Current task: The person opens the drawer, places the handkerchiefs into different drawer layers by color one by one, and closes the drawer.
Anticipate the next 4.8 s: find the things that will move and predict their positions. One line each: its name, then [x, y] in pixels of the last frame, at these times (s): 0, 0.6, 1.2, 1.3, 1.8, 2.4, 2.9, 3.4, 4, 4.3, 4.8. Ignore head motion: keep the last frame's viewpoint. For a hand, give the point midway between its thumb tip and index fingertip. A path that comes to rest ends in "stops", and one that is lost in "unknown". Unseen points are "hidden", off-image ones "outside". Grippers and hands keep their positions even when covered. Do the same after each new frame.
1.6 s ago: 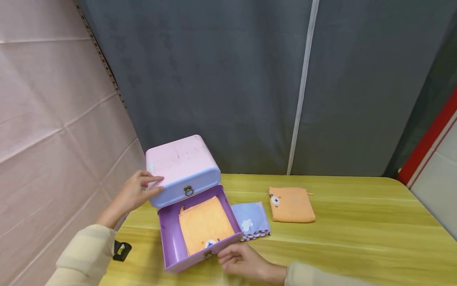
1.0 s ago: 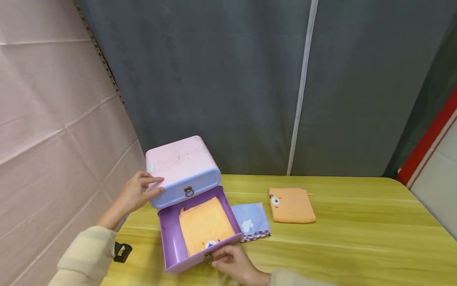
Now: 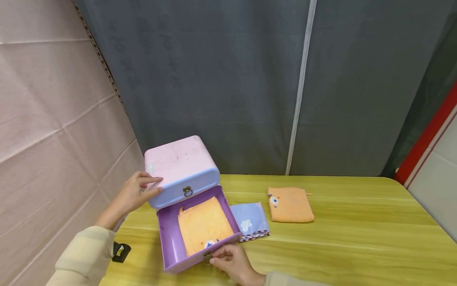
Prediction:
right hand: [211, 263] [219, 261] [249, 248] [254, 243] [286, 214] [302, 211] [305, 210] stops

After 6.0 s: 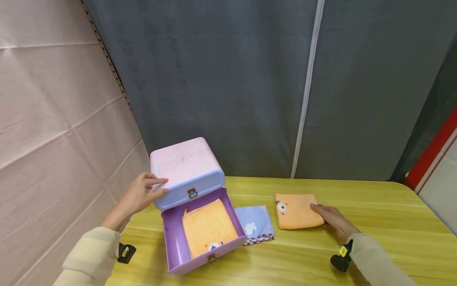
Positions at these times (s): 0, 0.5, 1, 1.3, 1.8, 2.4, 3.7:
orange bear handkerchief: [298, 211] [298, 211] [297, 212] [296, 210] [295, 209] [286, 212] hidden
right hand: [314, 210] [314, 209] [313, 208] [308, 204] [302, 199] [291, 202] unknown

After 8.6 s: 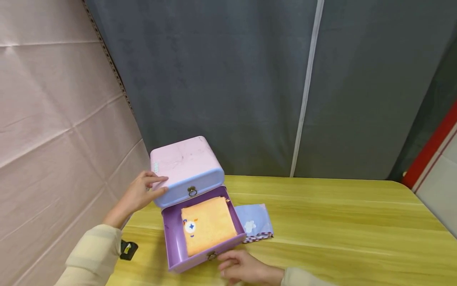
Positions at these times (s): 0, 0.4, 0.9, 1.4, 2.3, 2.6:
purple middle drawer: [203, 242] [203, 242] [202, 242] [203, 241] [198, 220] hidden
right hand: [219, 269] [213, 266] [212, 264] [210, 262] [201, 229] unknown

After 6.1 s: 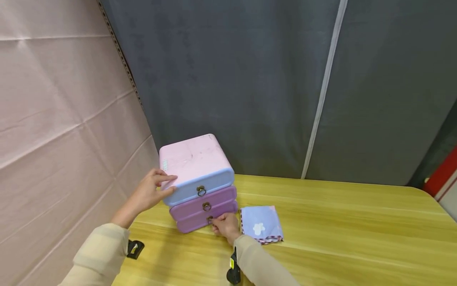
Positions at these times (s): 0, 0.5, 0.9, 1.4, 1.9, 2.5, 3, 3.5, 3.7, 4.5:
purple bottom drawer: [205, 219] [207, 223] [211, 228] [213, 238] [215, 245] stops
right hand: [211, 224] [214, 231] [218, 244] [224, 266] [227, 280] [233, 281] [268, 235] [278, 213] [279, 211] [281, 216]

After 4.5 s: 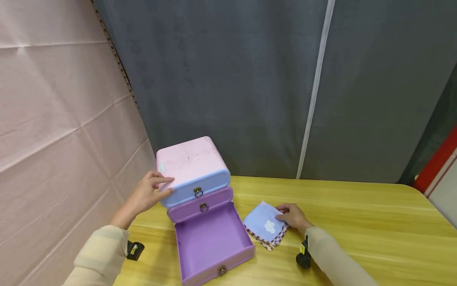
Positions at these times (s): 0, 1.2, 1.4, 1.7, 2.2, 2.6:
blue handkerchief with checkered trim: [266, 224] [270, 227] [271, 230] [275, 229] [276, 226] hidden

